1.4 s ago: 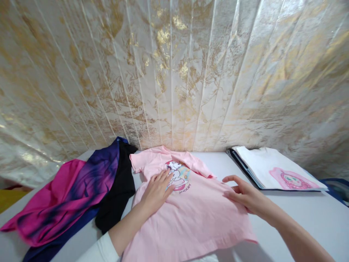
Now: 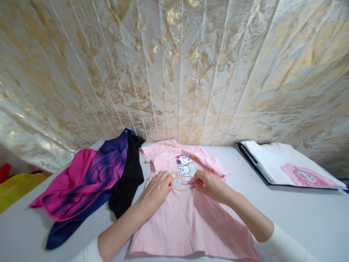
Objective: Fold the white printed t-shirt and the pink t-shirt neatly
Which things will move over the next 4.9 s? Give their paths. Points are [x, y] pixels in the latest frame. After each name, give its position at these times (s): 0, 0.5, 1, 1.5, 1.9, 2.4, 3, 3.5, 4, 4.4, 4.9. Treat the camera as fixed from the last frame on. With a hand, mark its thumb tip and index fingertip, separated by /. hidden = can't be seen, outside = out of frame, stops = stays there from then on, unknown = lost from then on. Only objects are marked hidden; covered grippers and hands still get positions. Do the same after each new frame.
left hand: [170, 185]/[171, 188] [167, 182]/[172, 181] [170, 214]/[180, 203] [186, 235]/[187, 242] [186, 231]/[186, 235] [180, 236]/[186, 244] [156, 220]/[166, 200] [153, 210]/[161, 194] [156, 214]/[166, 200] [172, 240]/[181, 229] [177, 227]/[180, 228]
right hand: [200, 184]/[198, 186] [201, 184]/[195, 184] [216, 224]/[205, 206] [187, 187]/[184, 188] [188, 184]/[186, 187] [190, 188]/[181, 185] [190, 208]/[181, 191] [181, 212]/[172, 193] [182, 212]/[176, 194] [181, 209]/[175, 192] [185, 199]/[180, 183]

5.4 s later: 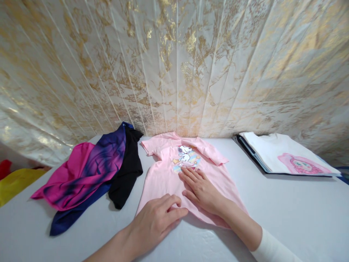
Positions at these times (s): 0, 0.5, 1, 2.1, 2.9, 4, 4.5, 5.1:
left hand: [180, 217]/[187, 216] [185, 222]/[181, 228] [187, 228]/[183, 231] [174, 254]/[184, 220] [181, 229]/[190, 216] [209, 230]/[212, 232] [208, 221]/[212, 232] [216, 232]/[214, 232]
right hand: [184, 191]/[178, 175] [191, 165]/[187, 163] [178, 164]/[178, 163] [206, 172]/[206, 174] [205, 167]/[205, 170] [200, 169]/[199, 172] stops

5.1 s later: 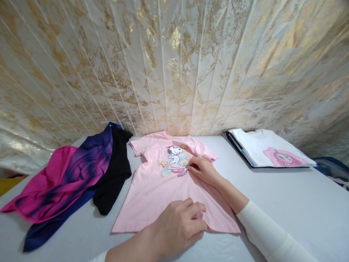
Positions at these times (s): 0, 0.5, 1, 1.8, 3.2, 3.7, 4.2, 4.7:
pink Snoopy t-shirt: [176, 181] [176, 182] [176, 185] [176, 190] [178, 187] stops
left hand: [204, 230]/[202, 230] [205, 233]/[206, 221] [160, 209]/[167, 187] [167, 217]/[175, 194] [172, 217]/[179, 199] [144, 188]/[146, 171] [147, 202]/[151, 188] [152, 201]/[150, 182]
right hand: [190, 168]/[189, 170] [191, 172]/[185, 167] [201, 213]/[199, 183] [197, 207]/[189, 181] [150, 160]/[149, 150] [150, 157]/[149, 149] [133, 155]/[134, 156] [134, 154]/[132, 156]

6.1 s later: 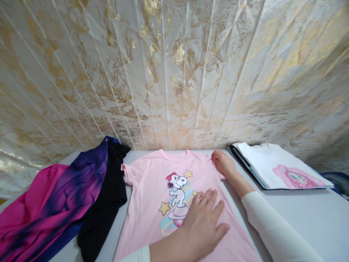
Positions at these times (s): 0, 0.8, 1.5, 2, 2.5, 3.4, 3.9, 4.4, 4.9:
pink Snoopy t-shirt: [177, 208] [179, 220] [181, 222] [180, 213] [179, 212] [183, 212] [182, 210] [182, 208] [182, 207]
left hand: [233, 227]/[225, 202] [169, 197]/[167, 180] outside/[194, 242] outside/[239, 230] [242, 254]/[240, 232] [248, 257]/[248, 248] [164, 165]/[162, 156] [183, 175]/[180, 162] [205, 178]/[196, 163]
right hand: [215, 157]/[212, 157] [208, 196]/[203, 185] outside/[194, 222] [222, 166]/[229, 177] [219, 174]/[225, 181] [197, 166]/[197, 159] [196, 165]/[196, 159] [207, 153]/[204, 153] [200, 149]/[200, 152]

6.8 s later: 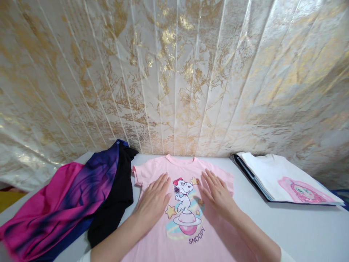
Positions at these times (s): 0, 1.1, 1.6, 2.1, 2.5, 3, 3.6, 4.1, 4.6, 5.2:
pink Snoopy t-shirt: [185, 215] [187, 238] [188, 240] [186, 232] [184, 224] [185, 218] [183, 216] stops
left hand: [169, 192]/[171, 179] outside/[162, 233] outside outside/[174, 225] [168, 218]/[162, 193] [167, 204]/[162, 184] [173, 173]/[166, 163] [162, 170]/[162, 163] [197, 190]/[199, 182] [242, 226]/[231, 200]
right hand: [201, 188]/[201, 175] [209, 259]/[203, 221] outside [207, 255]/[202, 218] [206, 216]/[203, 193] [203, 196]/[206, 181] [194, 168]/[193, 161] [193, 169]/[194, 161] [230, 167]/[230, 171] [226, 167]/[225, 167]

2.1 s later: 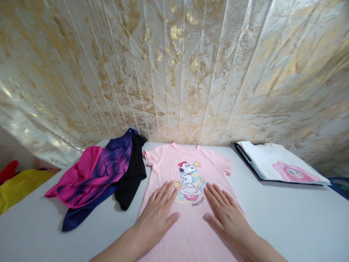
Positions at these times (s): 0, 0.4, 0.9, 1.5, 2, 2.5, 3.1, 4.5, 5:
pink Snoopy t-shirt: [189, 196] [188, 193] [188, 190] [187, 190] [187, 189] [187, 189] [187, 189] [186, 192] [188, 195]
left hand: [179, 214]/[180, 191] [175, 187]/[170, 170] [173, 179]/[169, 164] [178, 157]/[172, 148] [169, 154]/[168, 149] [199, 168]/[201, 162] [235, 193]/[228, 176] [170, 161]/[171, 153] [173, 200]/[174, 181]
right hand: [205, 213]/[203, 188] [206, 188]/[204, 171] [204, 175]/[207, 164] [197, 153]/[196, 148] [196, 154]/[197, 148] [230, 153]/[230, 156] [226, 153]/[225, 153] [202, 188]/[203, 172] [193, 214]/[189, 189]

